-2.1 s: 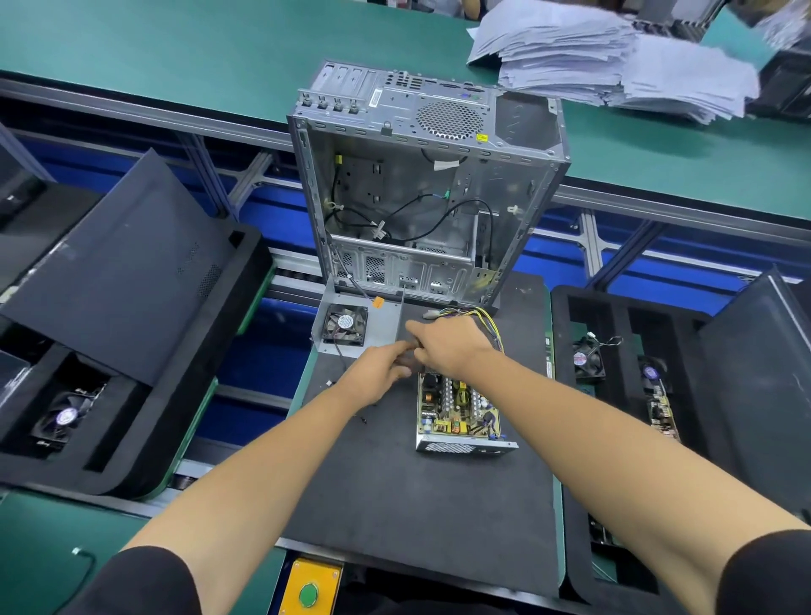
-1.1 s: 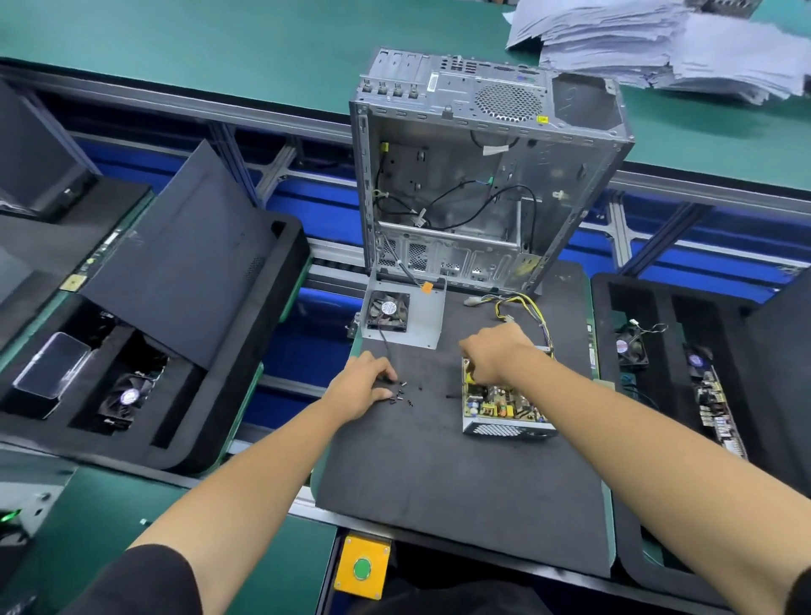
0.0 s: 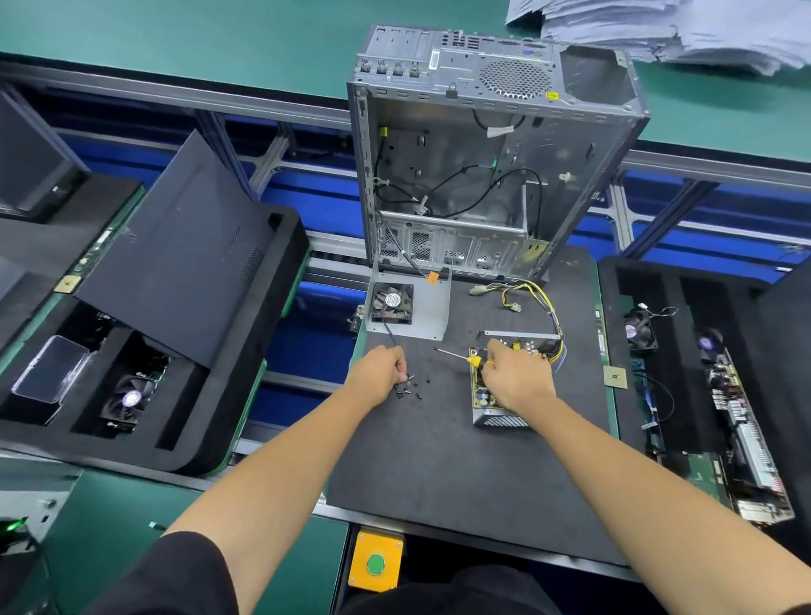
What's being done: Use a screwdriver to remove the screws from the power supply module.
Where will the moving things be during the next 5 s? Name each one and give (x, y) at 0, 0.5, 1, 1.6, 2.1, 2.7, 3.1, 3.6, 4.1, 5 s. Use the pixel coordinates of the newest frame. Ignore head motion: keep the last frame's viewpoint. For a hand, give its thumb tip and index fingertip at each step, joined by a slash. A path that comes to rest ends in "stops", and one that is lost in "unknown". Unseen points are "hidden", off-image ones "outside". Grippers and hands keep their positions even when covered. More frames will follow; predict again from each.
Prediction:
yellow and black screwdriver: (475, 361) (475, 361) (470, 364) (477, 363) (492, 353) (565, 311) (592, 302) (639, 303) (649, 305) (611, 313)
yellow and black power supply cable bundle: (532, 292) (532, 292) (532, 292) (532, 292) (532, 292) (532, 292) (532, 292) (539, 290) (574, 289) (583, 285)
small black screw: hidden hidden hidden (434, 352) (446, 337) (511, 309) (536, 303) (584, 301) (596, 304) (558, 300)
left hand: (401, 374)/(398, 373) (393, 378)/(393, 366) (410, 355)/(411, 339) (431, 348)/(429, 334) (443, 337)/(441, 326) (507, 312)/(498, 308) (514, 292)/(513, 297) (555, 311)/(548, 319) (576, 325)/(567, 324) (591, 331)/(563, 330)
right hand: (494, 362)/(497, 364) (493, 364)/(499, 366) (492, 367)/(494, 368) (500, 367)/(501, 367) (514, 362)/(517, 358) (587, 310)/(586, 315) (613, 301)/(617, 307) (660, 307)/(671, 309) (669, 308)/(683, 310) (634, 318)/(630, 317)

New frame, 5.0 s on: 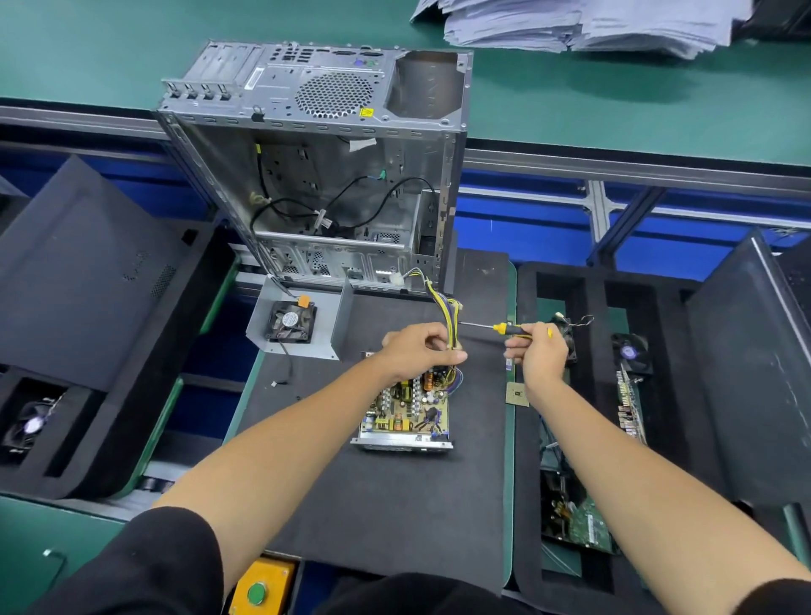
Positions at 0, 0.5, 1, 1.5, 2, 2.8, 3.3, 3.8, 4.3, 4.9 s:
yellow and black screwdriver: (504, 328) (476, 329) (474, 326) (472, 321) (471, 323) (478, 322) (509, 327) (506, 338) stops
yellow and black power supply cable bundle: (444, 308) (378, 331) (342, 356) (365, 352) stops
small black screw: (448, 317) (431, 315) (427, 315) (422, 311) (424, 314) (429, 319) (460, 338) (465, 357) (467, 361) hidden
left hand: (468, 352)/(449, 350) (427, 346)/(413, 360) (393, 346)/(367, 375) (433, 402)/(375, 371) (426, 434)/(431, 353) (421, 431)/(439, 363) (433, 390)/(433, 374) (447, 387)/(439, 374) (437, 385)/(439, 378) (452, 376)/(446, 376)
right hand: (527, 334)/(523, 333) (499, 340)/(496, 339) (496, 335)/(493, 334) (496, 328)/(489, 327) (496, 330)/(489, 330) (503, 328)/(499, 329) (530, 325)/(534, 323) (526, 327)/(527, 333) stops

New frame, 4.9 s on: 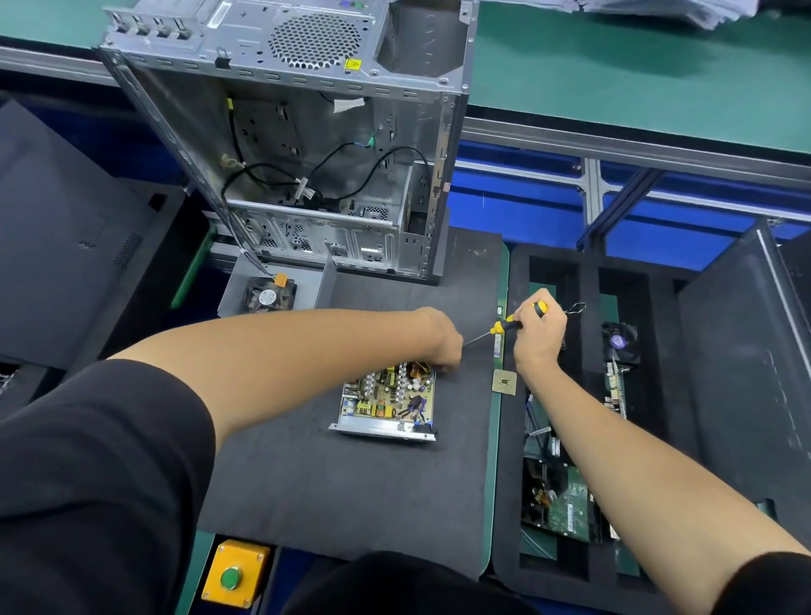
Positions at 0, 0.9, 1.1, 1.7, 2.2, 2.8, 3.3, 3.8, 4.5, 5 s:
yellow and black screwdriver: (501, 326) (503, 325) (500, 315) (477, 317) (478, 316) (471, 317) (472, 318) (488, 322) (462, 337) (459, 339)
small black screw: hidden hidden (450, 317) (431, 303) (432, 302) (424, 305) (431, 316) (439, 328) (435, 359) hidden
left hand: (438, 364)/(431, 363) (436, 351)/(444, 348) (432, 356)/(433, 349) (420, 364)/(430, 358) (412, 367)/(412, 354) (414, 372)/(427, 364) (420, 351)/(440, 347) (411, 348)/(425, 344) (401, 350)/(435, 340) (400, 350)/(437, 344)
right hand: (523, 315)/(522, 320) (524, 313)/(523, 315) (525, 316)/(526, 319) (503, 328)/(501, 329) (505, 328)/(504, 327) (499, 327)/(496, 328) (498, 326)/(498, 329) (511, 321)/(515, 323) (479, 324)/(478, 326) (473, 326)/(473, 329)

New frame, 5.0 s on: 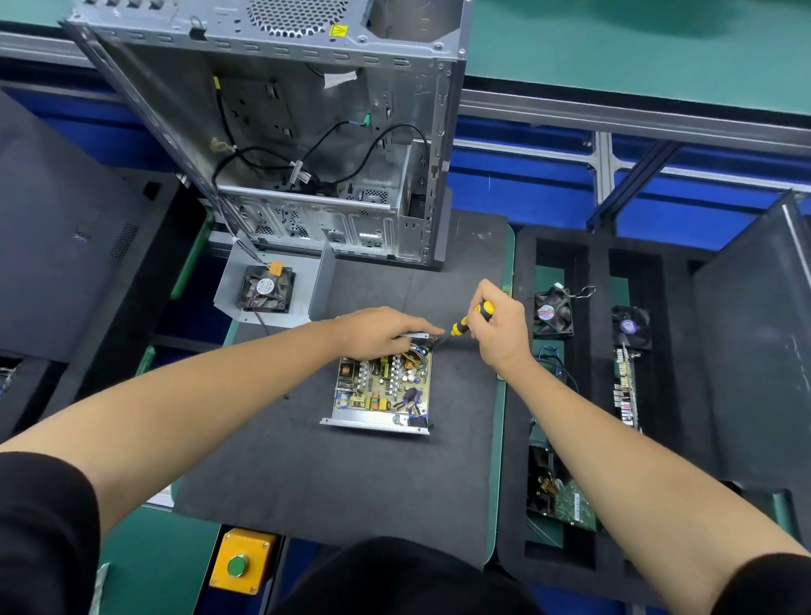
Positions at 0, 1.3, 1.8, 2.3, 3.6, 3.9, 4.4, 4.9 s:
yellow and black screwdriver: (461, 327) (449, 331) (444, 327) (435, 326) (432, 330) (430, 334) stops
left hand: (401, 338)/(440, 331) (402, 339)/(438, 333) (405, 341)/(430, 337) (429, 354)/(422, 339) (433, 344)/(422, 329) (431, 344)/(419, 331) (434, 345)/(435, 324) (435, 343)/(422, 326)
right hand: (476, 313)/(476, 316) (457, 323)/(461, 322) (440, 332)/(447, 328) (427, 334)/(432, 327) (425, 333)/(424, 317) (434, 337)/(425, 330) (428, 330)/(432, 314) (439, 331)/(426, 329)

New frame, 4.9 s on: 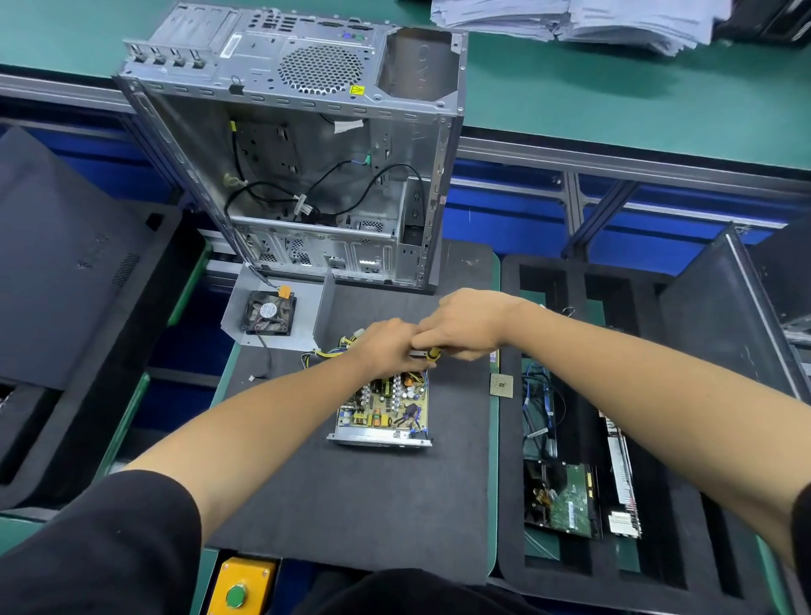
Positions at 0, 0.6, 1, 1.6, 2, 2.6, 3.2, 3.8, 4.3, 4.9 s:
right hand: (439, 347)/(428, 345) (426, 345)/(433, 329) (440, 345)/(424, 342) (436, 345)/(432, 333) (438, 350)/(428, 333) (431, 342)/(436, 329) (435, 347)/(430, 332) (433, 341)/(454, 328) (433, 343)/(440, 329) (432, 347)/(442, 330)

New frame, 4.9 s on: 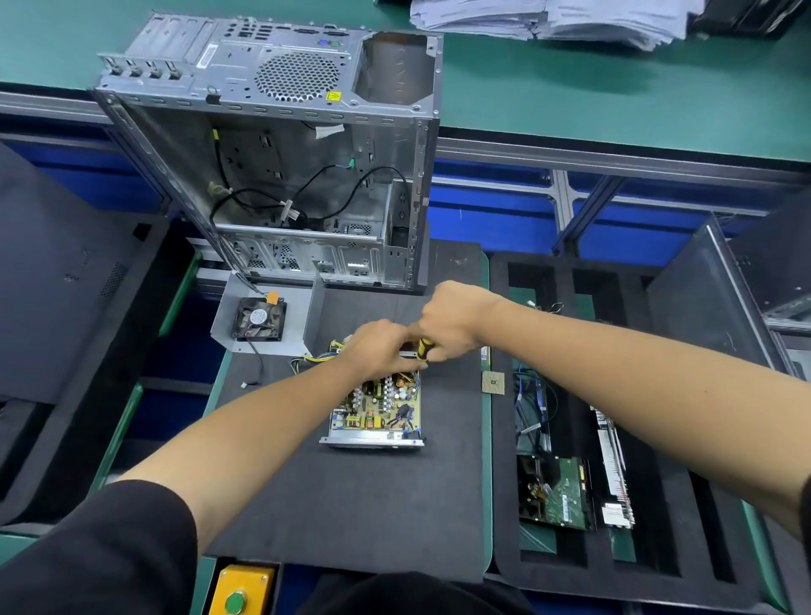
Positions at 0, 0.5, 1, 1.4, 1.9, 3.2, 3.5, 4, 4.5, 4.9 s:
yellow and black screwdriver: (423, 346) (420, 350) (420, 352) (425, 349) (422, 344) (419, 352) (417, 354) (417, 350) (408, 317) (366, 346)
left hand: (426, 363)/(419, 345) (424, 362)/(418, 352) (423, 365)/(407, 359) (424, 362)/(416, 349) (424, 363)/(412, 353) (423, 362)/(412, 352) (423, 364)/(410, 356) (424, 366)/(408, 358) (413, 368)/(408, 345) (306, 362)/(304, 359)
right hand: (421, 348)/(431, 330) (418, 342)/(429, 331) (416, 350)/(437, 334) (425, 343)/(435, 329) (422, 341)/(449, 339) (419, 350)/(428, 333) (416, 341)/(443, 338) (420, 340)/(439, 343) (403, 321)/(412, 320) (375, 324)/(374, 334)

